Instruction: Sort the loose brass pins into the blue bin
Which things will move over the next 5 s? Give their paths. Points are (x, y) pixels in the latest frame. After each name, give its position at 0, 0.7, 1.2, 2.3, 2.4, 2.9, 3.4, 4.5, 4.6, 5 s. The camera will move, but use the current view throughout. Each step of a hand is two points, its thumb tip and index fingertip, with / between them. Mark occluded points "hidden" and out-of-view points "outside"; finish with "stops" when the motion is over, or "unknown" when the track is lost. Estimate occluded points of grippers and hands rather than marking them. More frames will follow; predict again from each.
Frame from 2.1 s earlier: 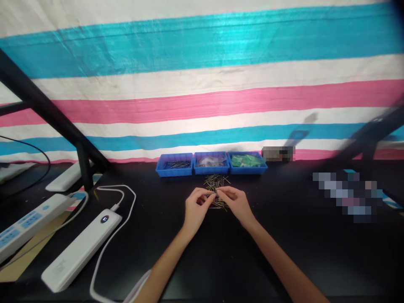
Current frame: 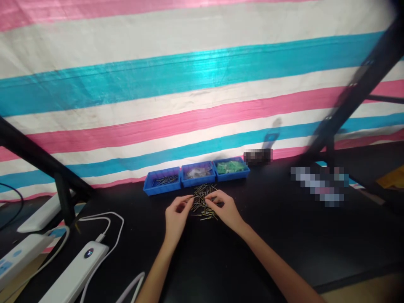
left hand: (193, 201)/(192, 196) (181, 189)/(177, 179) (195, 206)/(194, 210) (201, 211)/(204, 206) (201, 211)/(203, 206) (200, 211)/(203, 205) (212, 218)/(209, 209) (203, 207)/(201, 200) (202, 206)/(200, 198) (204, 208)/(204, 207)
right hand: (208, 201)/(207, 200) (205, 212)/(205, 197) (207, 227)/(204, 198) (208, 209)/(206, 206) (208, 209)/(206, 206) (206, 206)/(208, 206) (209, 201)/(210, 202) (209, 200)/(208, 193) (207, 203)/(205, 194) (205, 206)/(201, 201)

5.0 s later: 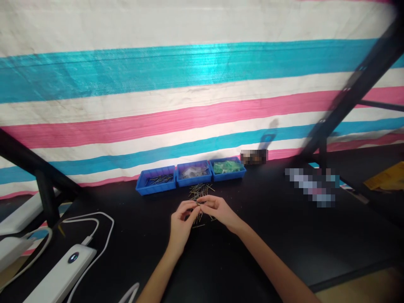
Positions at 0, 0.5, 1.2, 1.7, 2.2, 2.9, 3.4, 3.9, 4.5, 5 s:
brass pin: (199, 205) (197, 207) (201, 207) (176, 182) hidden hidden hidden hidden hidden hidden
left hand: (199, 209)/(199, 208) (196, 207)/(197, 207) (203, 212)/(203, 211) (178, 184)/(175, 180) (195, 203)/(194, 197) (199, 225)/(185, 198) (206, 213)/(196, 193) (200, 209)/(203, 203) (216, 225)/(221, 222) (235, 255)/(240, 234)
right hand: (201, 207)/(196, 202) (197, 216)/(195, 216) (202, 204)/(201, 205) (204, 201)/(203, 203) (213, 196)/(217, 202) (226, 211)/(225, 194) (217, 202)/(217, 202) (211, 206)/(210, 206) (212, 202)/(209, 202) (219, 191)/(213, 189)

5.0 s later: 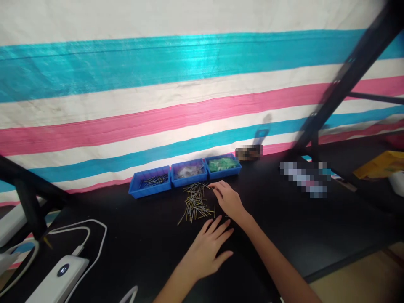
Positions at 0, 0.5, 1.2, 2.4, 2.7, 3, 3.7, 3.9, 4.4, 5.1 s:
brass pin: hidden hidden hidden (209, 188) (205, 195) (199, 205) (198, 203) (197, 203) (197, 206) (172, 186)
left hand: (233, 254)/(238, 232) (217, 229)/(220, 214) (196, 212)/(191, 204) (221, 229)/(223, 213) (203, 211)/(198, 201) (200, 209)/(199, 207) (198, 208)/(197, 205) (196, 207)/(195, 205) (196, 207)/(195, 205) (172, 188)/(171, 186)
right hand: (216, 189)/(210, 188) (222, 189)/(217, 189) (227, 198)/(224, 200) (215, 191)/(211, 190) (207, 195)/(206, 197) (201, 204)/(199, 205) (201, 204)/(198, 204) (201, 203)/(199, 204) (195, 215)/(194, 217) (207, 196)/(205, 195)

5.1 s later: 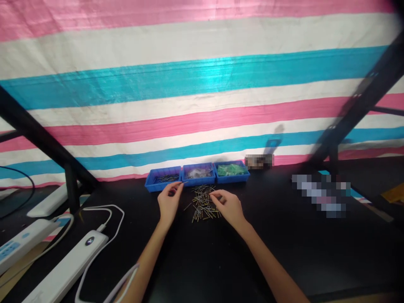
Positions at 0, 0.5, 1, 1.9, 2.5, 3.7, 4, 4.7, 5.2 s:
left hand: (181, 185)/(180, 183) (190, 194)/(189, 195) (197, 207)/(198, 205) (202, 207)/(205, 206) (202, 207)/(205, 206) (202, 208)/(205, 206) (203, 208)/(205, 205) (206, 208)/(206, 206) (201, 204)/(201, 202)
right hand: (213, 196)/(211, 196) (213, 202)/(215, 201) (220, 224)/(217, 201) (215, 207)/(213, 204) (214, 207)/(213, 204) (215, 207)/(210, 202) (213, 206)/(209, 203) (206, 203)/(204, 199) (203, 207)/(200, 207)

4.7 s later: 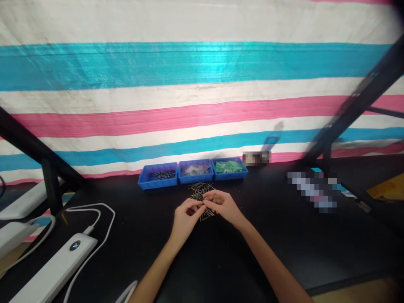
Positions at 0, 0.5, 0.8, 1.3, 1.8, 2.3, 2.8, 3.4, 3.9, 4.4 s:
brass pin: (203, 203) (201, 202) (202, 200) (203, 199) (203, 199) (201, 201) (202, 200) (163, 171) hidden hidden
left hand: (206, 207)/(205, 205) (200, 203)/(201, 200) (200, 202)/(200, 201) (202, 205)/(201, 203) (201, 203)/(199, 201) (200, 202)/(199, 201) (201, 204)/(201, 203) (163, 172)/(160, 172) (197, 201)/(194, 198) (198, 212)/(201, 207)
right hand: (205, 202)/(203, 198) (203, 207)/(199, 206) (205, 203)/(203, 204) (207, 200)/(206, 200) (206, 200)/(205, 201) (204, 205)/(202, 207) (207, 199)/(205, 201) (209, 203)/(206, 203) (208, 226)/(207, 196) (208, 209)/(206, 201)

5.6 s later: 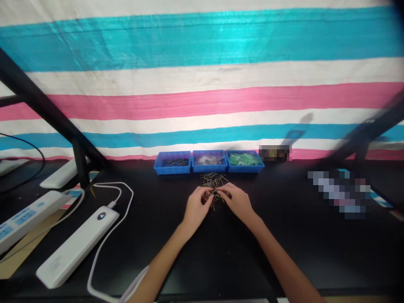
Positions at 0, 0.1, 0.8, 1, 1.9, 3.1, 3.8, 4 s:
brass pin: (214, 192) (215, 191) (214, 190) (214, 192) (195, 174) hidden hidden hidden
left hand: (212, 196)/(214, 190) (214, 196)/(214, 190) (215, 195)/(216, 193) (216, 196)/(216, 194) (196, 177)/(195, 174) (215, 194)/(216, 195) (213, 195)/(213, 197) (215, 196)/(211, 198)

